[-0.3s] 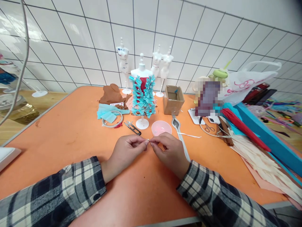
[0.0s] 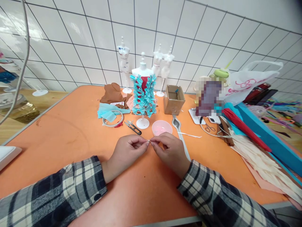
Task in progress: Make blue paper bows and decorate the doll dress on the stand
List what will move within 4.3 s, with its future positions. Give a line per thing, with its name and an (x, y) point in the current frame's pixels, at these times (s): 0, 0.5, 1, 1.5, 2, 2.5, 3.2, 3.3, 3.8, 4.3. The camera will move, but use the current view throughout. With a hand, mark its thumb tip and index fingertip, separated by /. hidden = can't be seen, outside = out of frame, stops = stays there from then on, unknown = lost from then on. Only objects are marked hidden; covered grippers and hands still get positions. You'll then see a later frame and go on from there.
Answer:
left hand: (148, 143)/(148, 146) (146, 146)/(148, 150) (147, 146)/(151, 148) (146, 147)/(148, 152) (147, 148)/(148, 153) (150, 144)/(152, 146) (148, 145)/(151, 148) (149, 145)/(151, 148) (149, 146)/(152, 149) (147, 143)/(150, 146)
right hand: (154, 143)/(150, 142) (153, 145)/(150, 144) (154, 145)/(153, 145) (153, 145)/(150, 145) (154, 148)/(153, 148) (154, 145)/(153, 144) (154, 145)/(152, 145) (154, 145)/(152, 146) (154, 146)/(153, 148) (153, 144)/(150, 143)

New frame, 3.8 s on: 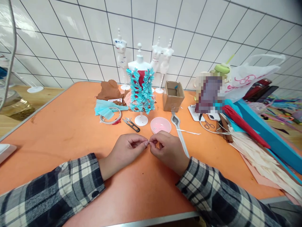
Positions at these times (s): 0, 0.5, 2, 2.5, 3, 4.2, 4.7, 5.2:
small white tape piece: (149, 142) (147, 138) (146, 143) (148, 145) (151, 138) (147, 138) (149, 144) (156, 134)
left hand: (147, 143)/(150, 146) (145, 141)/(148, 143) (143, 144)/(142, 150) (145, 147)/(145, 152) (146, 142)/(149, 144) (146, 142)/(149, 149) (146, 147)/(147, 151) (148, 145)/(150, 147)
right hand: (152, 143)/(151, 145) (151, 141)/(148, 141) (150, 143)/(148, 144) (152, 147)/(152, 147) (153, 139)/(154, 140) (151, 142)/(149, 142) (152, 143)/(151, 143) (158, 136)/(159, 137)

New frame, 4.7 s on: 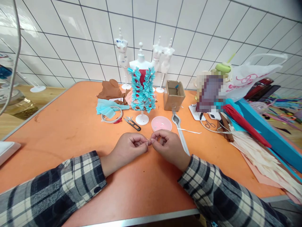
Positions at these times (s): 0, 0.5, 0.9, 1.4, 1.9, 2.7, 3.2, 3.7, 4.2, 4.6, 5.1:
small white tape piece: (150, 142) (156, 132) (179, 95) (176, 89) hidden hidden hidden hidden hidden hidden hidden
left hand: (147, 145)/(148, 149) (149, 143)/(151, 145) (151, 142)/(153, 144) (151, 141)/(154, 142) (151, 144)/(154, 142) (150, 143)/(153, 145) (151, 142)/(154, 140) (152, 141)/(154, 138) (149, 140)/(151, 143) (150, 141)/(152, 142) (151, 138)/(148, 137)
right hand: (153, 141)/(152, 142) (159, 134)/(160, 135) (181, 94)/(183, 94) (178, 90)/(177, 89) (170, 129)/(163, 127) (154, 140)/(151, 140) (159, 135)/(156, 135) (157, 136)/(152, 136) (153, 140)/(151, 140) (156, 138)/(152, 134) (160, 126)/(160, 127)

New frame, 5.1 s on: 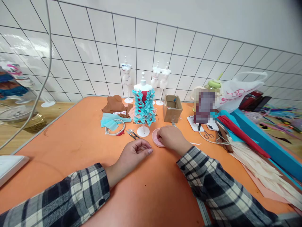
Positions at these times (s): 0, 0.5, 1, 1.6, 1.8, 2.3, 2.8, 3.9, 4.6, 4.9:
small white tape piece: hidden hidden hidden hidden hidden (163, 134) hidden (153, 151) (153, 156) (153, 158)
left hand: (153, 150)/(150, 149) (152, 150)/(149, 151) (153, 151)/(150, 152) (154, 151)/(150, 152) (153, 151)/(150, 152) (153, 151)/(150, 151) (153, 149)/(152, 150) (152, 154)/(153, 154) (153, 156)/(152, 160) (153, 155)/(153, 161)
right hand: (161, 138)/(160, 139) (162, 135)/(161, 136) (164, 134)/(164, 135) (166, 132)/(164, 133) (163, 132)/(162, 134) (167, 133)/(164, 133) (168, 134)/(166, 136) (156, 151)/(154, 151) (155, 157)/(154, 159) (156, 161)/(154, 162)

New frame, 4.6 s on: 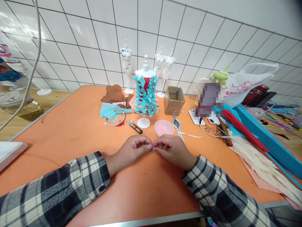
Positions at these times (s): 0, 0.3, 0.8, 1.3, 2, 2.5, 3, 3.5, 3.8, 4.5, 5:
small white tape piece: (153, 147) (153, 148) (155, 141) (152, 142) (153, 140) (153, 140) (153, 142) (154, 143) (153, 143) (153, 143) (163, 130)
left hand: (154, 146)/(152, 150) (154, 146)/(153, 151) (153, 142)/(154, 144) (153, 143)/(152, 143) (153, 142)/(152, 141) (152, 142)/(151, 141) (153, 143)/(152, 143) (153, 143)/(155, 145) (153, 141)/(152, 144) (154, 144)/(153, 146) (136, 122)/(134, 116)
right hand: (155, 148)/(154, 149) (156, 152)/(154, 152) (157, 141)/(155, 141) (156, 143)/(154, 143) (157, 142)/(155, 141) (158, 142)/(153, 141) (155, 144)/(152, 143) (155, 142)/(154, 142) (155, 144)/(155, 136) (156, 143)/(153, 143) (164, 130)/(165, 132)

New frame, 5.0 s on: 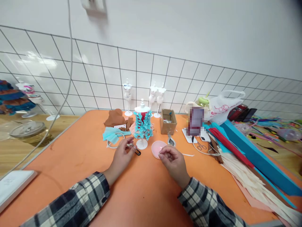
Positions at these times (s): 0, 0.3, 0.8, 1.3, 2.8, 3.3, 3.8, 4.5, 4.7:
small white tape piece: (159, 153) (149, 130) (145, 129) (137, 135) (145, 131) (145, 117) (145, 118) (148, 117) (148, 117)
left hand: (136, 145)/(135, 139) (141, 141)/(143, 140) (138, 143)/(142, 141) (139, 142)/(143, 139) (138, 141)/(142, 143) (140, 144)/(145, 144) (141, 145)/(144, 146) (138, 143)/(143, 146) (139, 143)/(143, 144)
right hand: (160, 154)/(160, 155) (150, 132)/(150, 134) (146, 131)/(146, 133) (140, 139)/(138, 136) (148, 131)/(147, 131) (147, 118)/(145, 118) (147, 120)/(145, 118) (150, 119)/(149, 118) (150, 118)/(148, 119)

